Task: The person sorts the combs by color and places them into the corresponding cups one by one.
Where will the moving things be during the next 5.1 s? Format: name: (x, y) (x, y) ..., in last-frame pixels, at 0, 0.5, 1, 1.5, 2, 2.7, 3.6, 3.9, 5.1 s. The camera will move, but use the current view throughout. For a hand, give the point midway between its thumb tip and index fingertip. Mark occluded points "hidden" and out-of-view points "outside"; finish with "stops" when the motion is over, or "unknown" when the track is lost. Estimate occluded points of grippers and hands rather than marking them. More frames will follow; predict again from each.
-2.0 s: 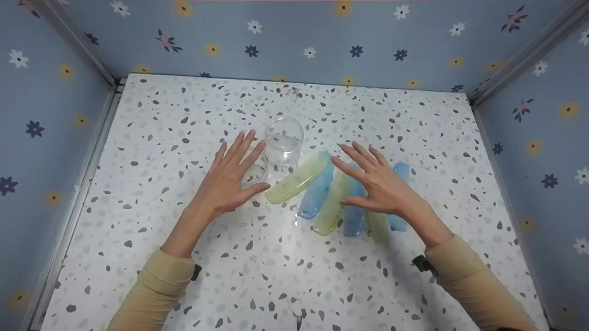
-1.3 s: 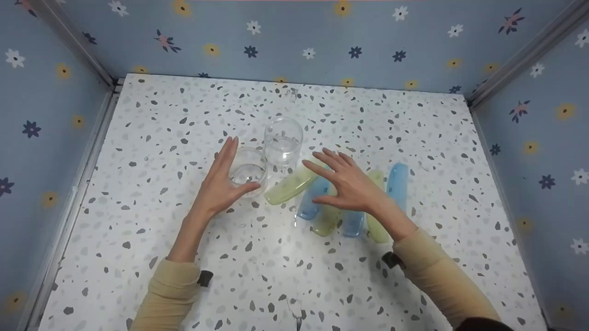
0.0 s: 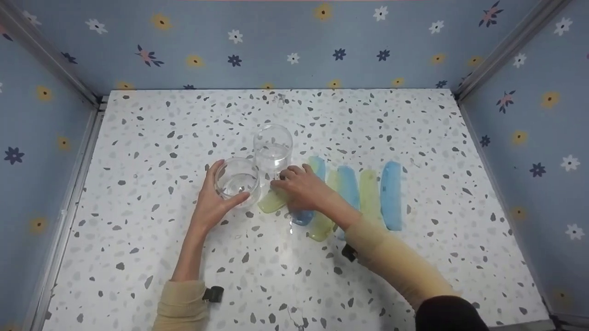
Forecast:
clear plastic cup: (238, 182) (238, 181) (238, 182) (240, 181) (249, 181) (260, 181) (270, 180) (270, 182) (275, 183)
yellow-green comb: (282, 193) (281, 193) (283, 196) (284, 189) (289, 172) (294, 148) (274, 148) (271, 154) (261, 174)
left hand: (229, 172) (229, 172) (230, 172) (230, 174) (240, 173) (252, 173) (262, 171) stops
right hand: (274, 190) (276, 191) (277, 191) (280, 183) (282, 169) (286, 142) (267, 143) (263, 150) (262, 171)

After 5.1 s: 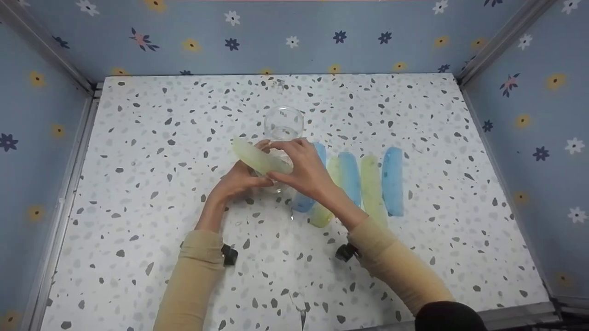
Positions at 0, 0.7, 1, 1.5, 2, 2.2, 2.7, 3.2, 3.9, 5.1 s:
yellow-green comb: (328, 199) (328, 199) (328, 199) (328, 199) (328, 199) (328, 196) (328, 195) (329, 195) (326, 195) (319, 186)
right hand: (262, 156) (294, 158) (307, 164) (316, 188) (320, 200) (321, 202) (322, 201) (320, 203) (318, 201) (310, 181)

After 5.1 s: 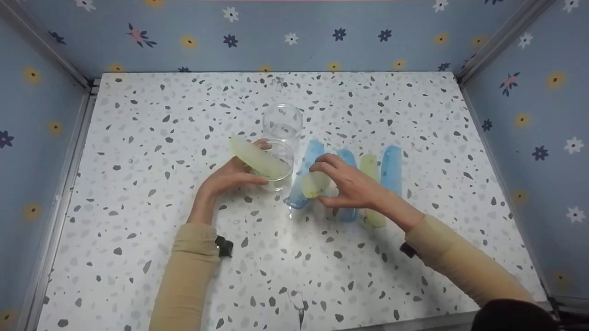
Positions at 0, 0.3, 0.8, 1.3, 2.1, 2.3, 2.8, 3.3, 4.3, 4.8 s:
yellow-green comb: (318, 185) (323, 158) (316, 133) (294, 125) (273, 134) (271, 139) (265, 151) (259, 157) stops
right hand: (308, 180) (313, 155) (309, 126) (286, 119) (265, 132) (263, 136) (259, 149) (261, 150) (328, 133) (347, 141)

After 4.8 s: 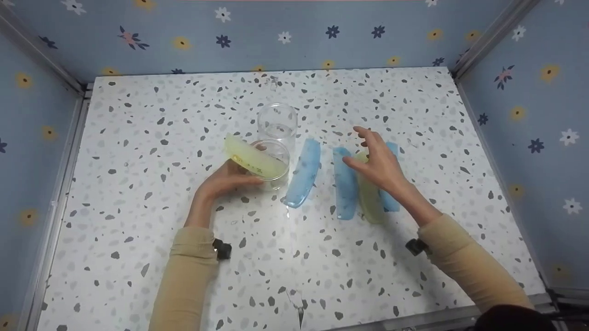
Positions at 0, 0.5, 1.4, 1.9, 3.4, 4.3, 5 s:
yellow-green comb: (369, 189) (369, 189) (367, 187) (366, 186) (363, 174) (337, 146) (294, 132)
right hand: (342, 139) (350, 148) (358, 170) (361, 172) (359, 160) (338, 133) (302, 118)

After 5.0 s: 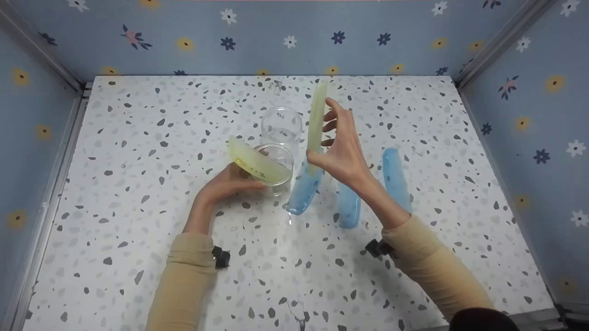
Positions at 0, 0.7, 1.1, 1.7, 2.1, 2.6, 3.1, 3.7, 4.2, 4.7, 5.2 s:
clear plastic cup: (274, 169) (274, 169) (273, 170) (274, 170) (275, 170) (275, 169) (267, 167) (250, 163) (233, 157) (222, 152) (220, 150)
yellow-green comb: (316, 130) (281, 129) (274, 138) (265, 152) (256, 156) (205, 148) stops
right hand: (310, 122) (277, 124) (270, 135) (261, 146) (269, 148) (289, 150) (324, 152) (369, 156) (391, 162) (391, 166) (387, 172)

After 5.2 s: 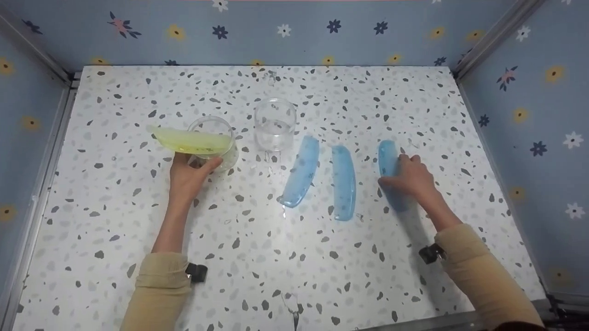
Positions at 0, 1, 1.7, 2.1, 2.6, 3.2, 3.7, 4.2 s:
clear plastic cup: (274, 124) (274, 124) (274, 124) (275, 123) (275, 122) (275, 125) (276, 131) (277, 136)
blue comb: (391, 176) (392, 175) (391, 175) (390, 174) (390, 175) (390, 175) (388, 169) (385, 158)
left hand: (200, 144) (230, 162) (257, 131) (263, 122) (266, 117) (265, 120) (266, 125) (266, 130)
right hand: (383, 164) (384, 164) (385, 164) (384, 165) (384, 164) (382, 166) (384, 157) (382, 147)

